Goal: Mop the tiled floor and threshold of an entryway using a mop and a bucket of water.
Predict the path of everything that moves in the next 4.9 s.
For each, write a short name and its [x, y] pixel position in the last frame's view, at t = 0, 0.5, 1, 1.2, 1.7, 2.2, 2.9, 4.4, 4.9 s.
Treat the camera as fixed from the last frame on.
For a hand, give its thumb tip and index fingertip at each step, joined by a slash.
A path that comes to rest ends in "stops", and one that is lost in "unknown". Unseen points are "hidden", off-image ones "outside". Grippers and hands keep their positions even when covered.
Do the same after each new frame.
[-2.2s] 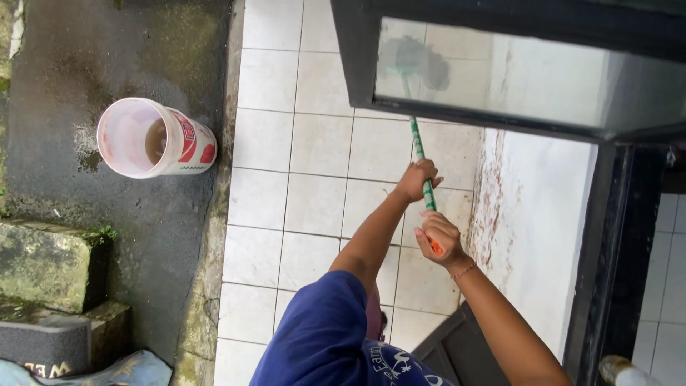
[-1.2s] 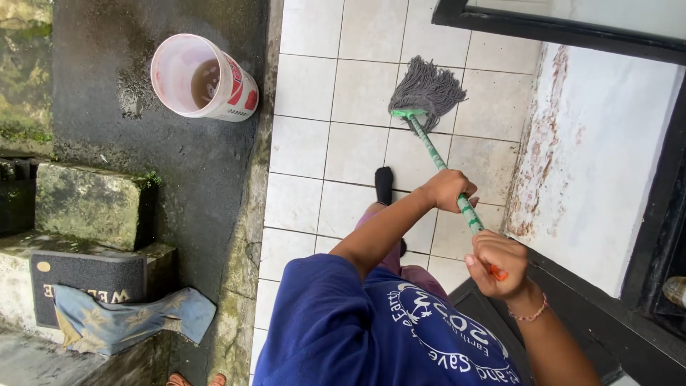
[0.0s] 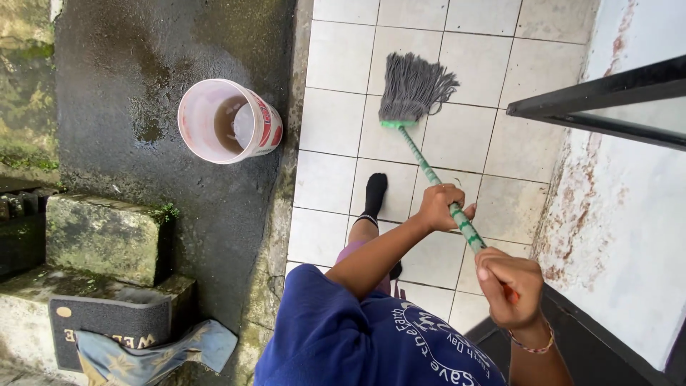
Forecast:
string mop with green handle: [423, 164] [401, 50] [379, 54] [358, 136] [321, 173] outside outside [329, 102] [356, 167]
left hand: [470, 202]/[453, 208] [437, 98]/[424, 101] [419, 94]/[411, 100] [408, 158]/[402, 163] [373, 175]/[363, 189] [353, 23]/[346, 24] [354, 39]/[348, 41] [330, 141]/[340, 133] [374, 227]/[370, 224]
right hand: [479, 265]/[492, 287] [412, 144]/[428, 153] [402, 131]/[417, 144] [400, 201]/[417, 218] [338, 260]/[360, 272] [302, 29]/[312, 41] [294, 39]/[305, 55] [289, 179]/[300, 192] [329, 288]/[343, 308]

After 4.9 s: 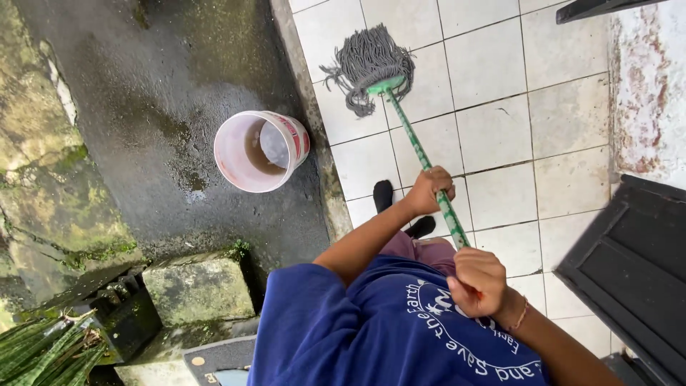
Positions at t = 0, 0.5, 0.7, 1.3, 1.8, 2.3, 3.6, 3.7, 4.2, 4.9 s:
string mop with green handle: [416, 145] [434, 25] [486, 105] [537, 46] [628, 164] [622, 48] outside outside outside outside
left hand: [449, 193]/[445, 193] [435, 71]/[438, 65] [505, 162]/[504, 156] [523, 95]/[523, 87] [632, 232]/[636, 230] [575, 108]/[574, 101] [618, 88]/[638, 74] [633, 117]/[647, 101] outside outside
right hand: [450, 274]/[473, 287] [439, 124]/[459, 136] [550, 232]/[572, 246] [571, 148]/[592, 160] outside [656, 164]/[676, 180] outside outside outside outside

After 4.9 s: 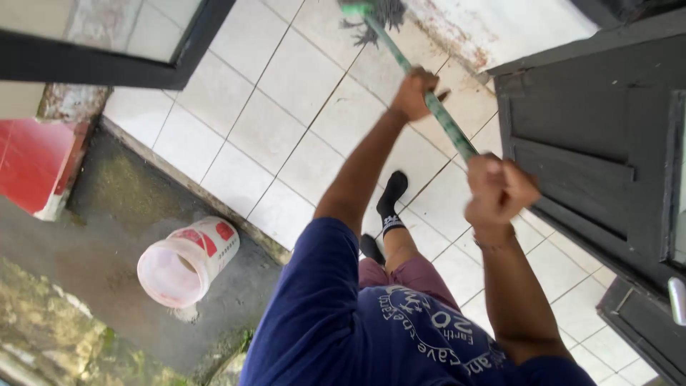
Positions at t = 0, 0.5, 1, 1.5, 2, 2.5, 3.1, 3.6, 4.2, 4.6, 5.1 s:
string mop with green handle: [401, 60] [478, 114] outside outside outside outside outside [455, 73] [349, 32] [499, 154] [468, 179]
left hand: [448, 94]/[428, 93] [515, 154]/[511, 147] [448, 10]/[441, 7] [502, 63]/[497, 59] outside [484, 68]/[493, 51] [446, 7]/[433, 10] [495, 123]/[487, 119] [393, 90]/[380, 84] [525, 176]/[516, 165] [499, 191]/[487, 197]
right hand: [494, 162]/[492, 178] [586, 191]/[597, 222] outside outside outside outside outside [490, 101]/[500, 147] [417, 133]/[435, 149] [590, 264]/[615, 273] outside

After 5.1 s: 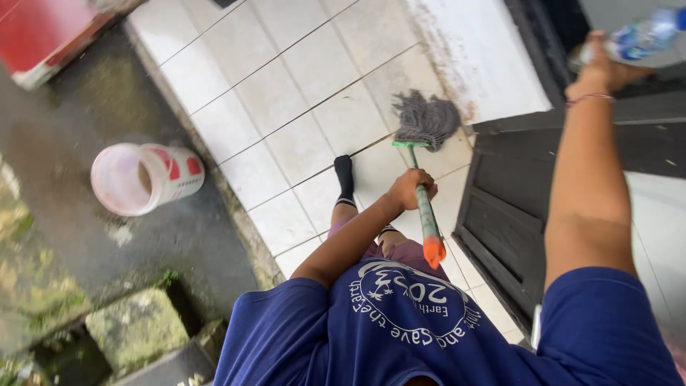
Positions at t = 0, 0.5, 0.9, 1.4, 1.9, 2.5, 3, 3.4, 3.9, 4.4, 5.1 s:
string mop with green handle: [416, 172] [303, 215] [258, 272] [254, 293] [285, 315] [338, 343] [338, 358] [329, 356] [312, 346] [333, 378] outside
clear plastic bottle with blue cap: [630, 45] [495, 105] [402, 201] [355, 238] [418, 317] outside [479, 377] [392, 353] [382, 344] [376, 375] outside
black door with glass pane and silver handle: [525, 220] [525, 220] [525, 220] [525, 220] [525, 220] [493, 285] [458, 286] [408, 261] [369, 212] stops
left hand: [435, 189]/[426, 192] [314, 214]/[311, 222] [255, 272]/[257, 281] [255, 295]/[252, 303] [301, 326]/[292, 326] [356, 364]/[346, 357] [355, 385]/[346, 375] [346, 377]/[342, 371] [320, 357]/[311, 356] outside outside
right hand: [595, 35]/[658, 59] [491, 95]/[508, 85] [390, 192]/[402, 189] [343, 234]/[363, 227] [406, 308]/[435, 314] [521, 374]/outside [468, 364]/[503, 373] [377, 347]/[403, 338] [377, 336]/[397, 341] [374, 366]/[392, 370] outside

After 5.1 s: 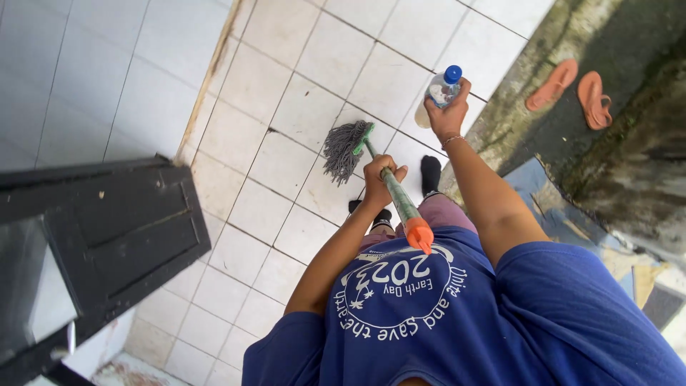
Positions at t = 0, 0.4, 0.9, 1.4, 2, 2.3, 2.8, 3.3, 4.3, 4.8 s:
string mop with green handle: [377, 161] [539, 124] [619, 178] [625, 181] [577, 108] [456, 93] [243, 200] [185, 266] [216, 230] [244, 128]
clear plastic bottle with blue cap: [439, 96] [595, 118] outside outside hidden hidden hidden hidden hidden hidden
left hand: [406, 167]/[391, 175] [585, 137]/[555, 139] [677, 213]/[655, 201] [672, 215]/[649, 207] [615, 124]/[606, 118] [498, 76]/[490, 82] [289, 154]/[289, 159] [232, 230]/[231, 230] [267, 208]/[251, 205] [293, 86]/[287, 87]
right hand: [427, 96]/[455, 76] [586, 109]/[631, 114] outside outside outside [562, 18]/[578, 31] [235, 209]/[256, 194] [198, 271]/[206, 264] [259, 219]/[258, 213] [281, 88]/[289, 82]

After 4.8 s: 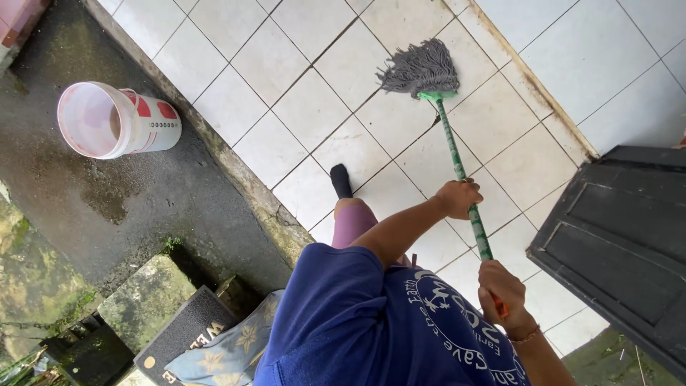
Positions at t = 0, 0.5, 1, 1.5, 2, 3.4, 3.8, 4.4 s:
string mop with green handle: [457, 161] outside [472, 10] [524, 47] [481, 18] [514, 73] outside [485, 18]
left hand: [470, 210]/[472, 203] [432, 32]/[432, 33] [484, 88]/[472, 80] [526, 125]/[516, 120] [468, 82]/[458, 80] [525, 130]/[516, 131] [404, 5]/outside [486, 94]/[476, 91]
right hand: [483, 279]/[484, 287] [439, 26]/[445, 45] [518, 65]/[513, 87] [534, 78]/[535, 100] [469, 112]/[481, 125] [555, 154]/[556, 173] outside/[417, 11] [474, 84]/[475, 99]

